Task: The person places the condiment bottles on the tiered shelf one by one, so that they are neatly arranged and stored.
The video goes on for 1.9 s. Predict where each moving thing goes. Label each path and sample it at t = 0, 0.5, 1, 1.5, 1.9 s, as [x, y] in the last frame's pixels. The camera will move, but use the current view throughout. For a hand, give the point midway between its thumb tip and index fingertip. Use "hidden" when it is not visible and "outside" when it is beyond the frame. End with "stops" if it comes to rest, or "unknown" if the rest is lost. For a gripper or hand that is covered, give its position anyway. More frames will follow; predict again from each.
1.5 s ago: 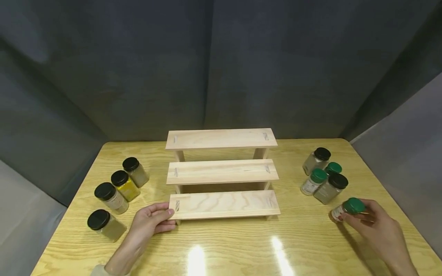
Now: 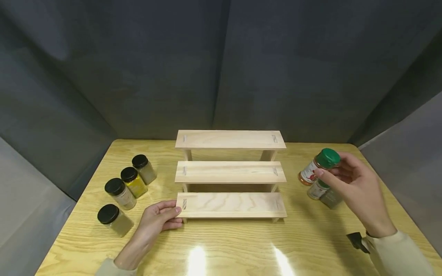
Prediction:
green-capped spice bottle with red and white label: [318, 167] [297, 153] [265, 143] [235, 134] [220, 128]
right hand: [323, 163] [303, 150] [272, 140] [242, 131] [227, 125]

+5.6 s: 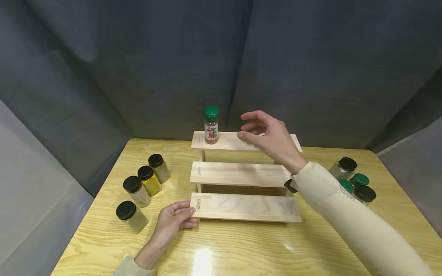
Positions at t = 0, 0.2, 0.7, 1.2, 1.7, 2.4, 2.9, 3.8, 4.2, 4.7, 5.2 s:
black-capped square jar of gray-green spice: [361, 197] [361, 197] [361, 197] [361, 197] [361, 197] [361, 197] [361, 197] [366, 199] [374, 202] [402, 188] [410, 172]
right hand: [246, 127] [262, 131] [305, 141] [332, 145] [363, 156] [382, 179] [372, 193] [365, 198] [370, 202] [392, 193] [388, 177]

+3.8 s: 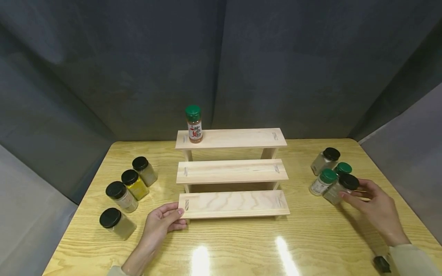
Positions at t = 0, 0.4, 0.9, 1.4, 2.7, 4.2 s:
black-capped square jar of gray-green spice: [341, 189] [347, 192] [366, 179] [361, 166] [290, 130] [231, 118]
right hand: [348, 186] [353, 189] [372, 180] [367, 165] [303, 128] [240, 115]

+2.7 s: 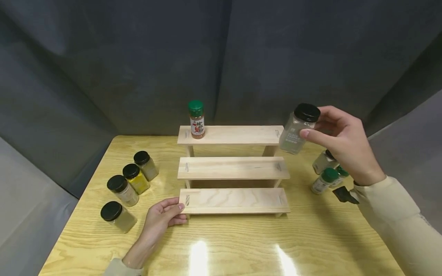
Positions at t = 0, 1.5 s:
black-capped square jar of gray-green spice: [299, 129] [236, 115]
right hand: [307, 126] [243, 112]

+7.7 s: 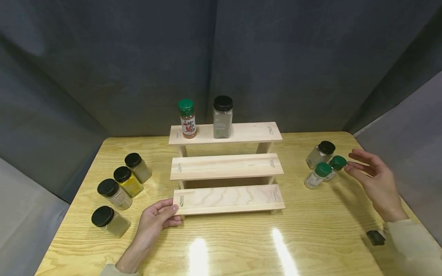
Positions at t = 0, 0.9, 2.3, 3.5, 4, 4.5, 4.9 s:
green-capped spice bottle with pale label: [334, 168] [334, 168] [341, 169] [347, 145] [331, 132] [306, 117] [288, 112]
right hand: [351, 159] [341, 164] [347, 167] [354, 142] [338, 131] [315, 114] [296, 108]

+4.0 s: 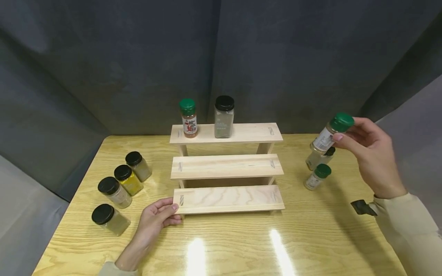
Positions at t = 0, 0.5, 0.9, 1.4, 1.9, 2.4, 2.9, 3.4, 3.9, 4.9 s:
green-capped spice bottle with pale label: [331, 133] [308, 118] [290, 113] [270, 110] [261, 116] stops
right hand: [339, 132] [316, 115] [297, 109] [277, 107] [267, 110] [263, 113] [264, 113] [267, 114] [279, 115] [335, 135]

